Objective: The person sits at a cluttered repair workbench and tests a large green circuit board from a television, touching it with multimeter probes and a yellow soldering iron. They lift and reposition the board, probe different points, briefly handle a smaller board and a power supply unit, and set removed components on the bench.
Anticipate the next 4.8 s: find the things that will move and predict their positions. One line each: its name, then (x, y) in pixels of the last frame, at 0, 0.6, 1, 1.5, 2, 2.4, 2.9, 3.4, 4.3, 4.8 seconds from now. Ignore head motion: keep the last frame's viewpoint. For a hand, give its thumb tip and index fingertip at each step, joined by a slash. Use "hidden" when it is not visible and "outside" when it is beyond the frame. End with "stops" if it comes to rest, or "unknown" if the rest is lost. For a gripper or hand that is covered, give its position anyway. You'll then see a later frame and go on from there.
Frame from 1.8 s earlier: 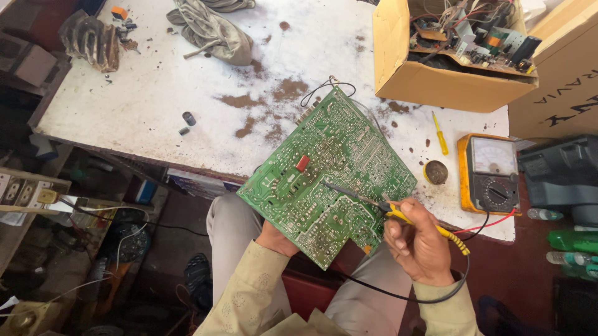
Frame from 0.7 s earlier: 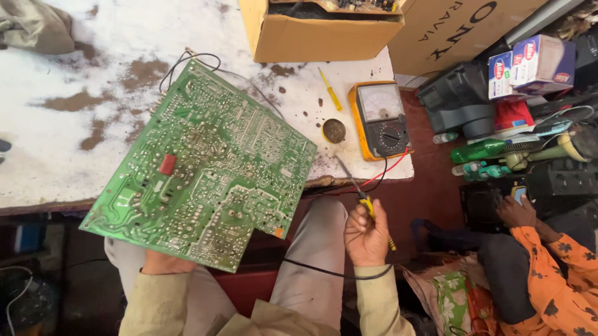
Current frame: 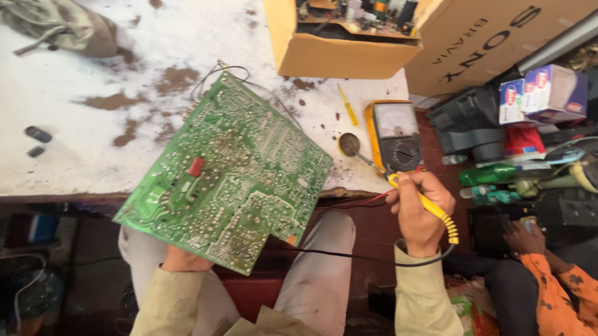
yellow soldering iron: (394, 180) (343, 202) (322, 201) (320, 200) (317, 201) (315, 203) stops
right hand: (404, 176)/(397, 183) (362, 197)/(349, 198) (336, 195)/(324, 199) (334, 191)/(326, 196) (331, 193)/(325, 198) (328, 195)/(322, 198) (325, 197)/(318, 203) stops

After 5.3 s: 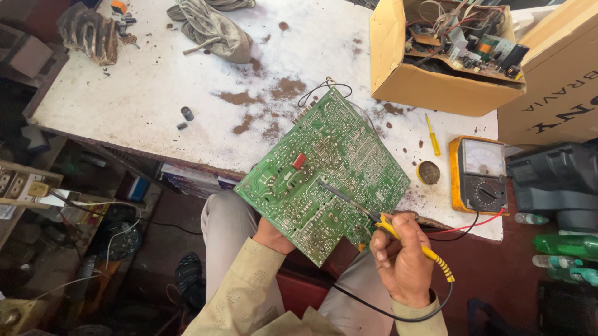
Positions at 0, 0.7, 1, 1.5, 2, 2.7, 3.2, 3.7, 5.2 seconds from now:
yellow soldering iron: (384, 223) (380, 227) (379, 227) (380, 229) (386, 231) (382, 230) (380, 237) (375, 240) (445, 248)
left hand: (291, 192)/(308, 188) (286, 191)/(307, 187) (286, 190)/(308, 185) (289, 190)/(310, 185) (291, 192)/(309, 186) (289, 192)/(307, 188) (291, 194)/(307, 188) (293, 193)/(308, 186) (304, 178)/(317, 165)
right hand: (400, 220)/(388, 223) (395, 223)/(384, 227) (396, 226)/(383, 226) (396, 227)/(383, 227) (402, 229)/(389, 230) (397, 229)/(386, 230) (393, 237)/(381, 233) (385, 242)/(377, 235) (441, 270)/(435, 254)

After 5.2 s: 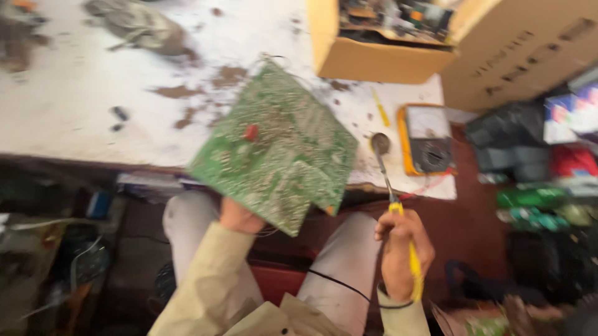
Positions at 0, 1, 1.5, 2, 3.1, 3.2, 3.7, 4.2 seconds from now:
large green circuit board: (276, 147) (281, 132) (280, 131) (279, 130) (329, 69) (331, 67) (311, 93) (262, 157)
yellow soldering iron: (396, 209) (304, 171) (301, 175) (300, 176) (423, 16) (426, 10) (389, 76) (281, 219)
orange capacitor: hidden (97, 131) (97, 123) stops
left hand: (257, 163)/(269, 149) (107, 137)/(95, 127) (108, 131)/(88, 112) (99, 117)/(93, 105) (321, 168)/(317, 120) (330, 167)/(329, 122) (334, 118)/(342, 107) unknown
right hand: (395, 230)/(389, 217) (279, 194)/(287, 182) (277, 199)/(285, 186) (275, 199)/(283, 187) (403, 33)/(414, 24) (405, 27)/(415, 19) (362, 98)/(375, 92) (248, 235)/(263, 225)

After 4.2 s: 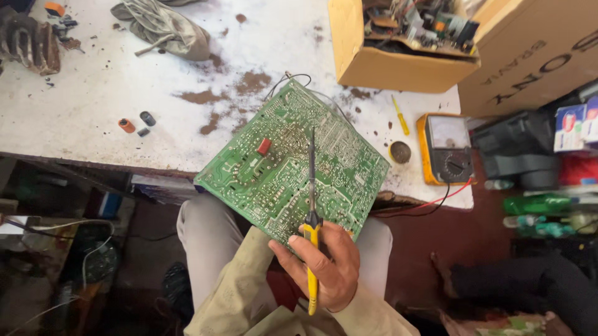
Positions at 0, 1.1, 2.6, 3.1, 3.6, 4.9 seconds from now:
yellow soldering iron: (312, 231) (444, 195) (388, 233) (382, 229) (380, 229) (378, 236)
right hand: (276, 246)/(296, 237) (454, 191)/(447, 196) (402, 233)/(388, 227) (395, 227)/(380, 224) (394, 226)/(378, 222) (393, 235)/(378, 229)

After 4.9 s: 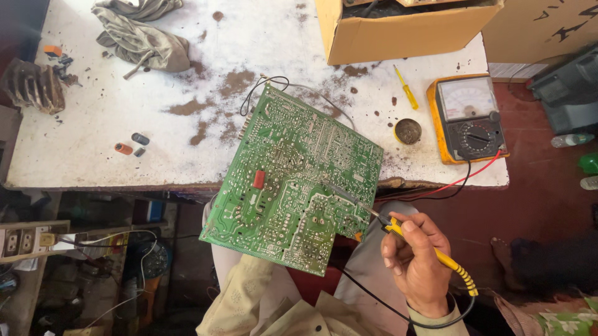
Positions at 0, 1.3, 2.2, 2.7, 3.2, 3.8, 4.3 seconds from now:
yellow soldering iron: (394, 227) (389, 230) (392, 228) (391, 229) (387, 235) (386, 233) (369, 247)
right hand: (412, 224)/(394, 218) (404, 229)/(389, 222) (409, 228)/(394, 221) (407, 230)/(393, 222) (400, 237)/(390, 224) (400, 237)/(392, 223) (346, 284)/(348, 264)

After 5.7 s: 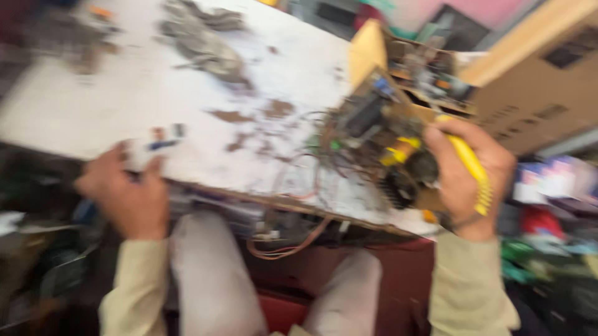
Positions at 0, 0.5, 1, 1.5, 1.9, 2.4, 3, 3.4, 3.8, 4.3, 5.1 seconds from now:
large green circuit board: (392, 145) (394, 132) (396, 130) (398, 129) (396, 128) (395, 130) (375, 143) (346, 154) (343, 170) stops
yellow soldering iron: (448, 131) (480, 107) (494, 99) (494, 94) (493, 95) (489, 92) (456, 122) (385, 195) (351, 218) (461, 243) (458, 238)
left hand: (161, 163)/(133, 153) (335, 238)/(337, 221) (361, 222)/(361, 182) (350, 229)/(344, 185) (358, 227)/(355, 190) (362, 216)/(367, 189) (364, 155)/(350, 118) (312, 174)/(315, 150) (278, 188)/(287, 181) (273, 192)/(284, 178) (278, 187)/(284, 175)
right hand: (432, 135)/(437, 129) (456, 104)/(457, 102) (472, 95)/(472, 94) (473, 92)/(474, 92) (473, 90)/(473, 90) (468, 88)/(470, 86) (435, 131)/(440, 125) (355, 205)/(367, 198) (322, 228)/(338, 217) (474, 245)/(466, 235) (465, 241)/(455, 236)

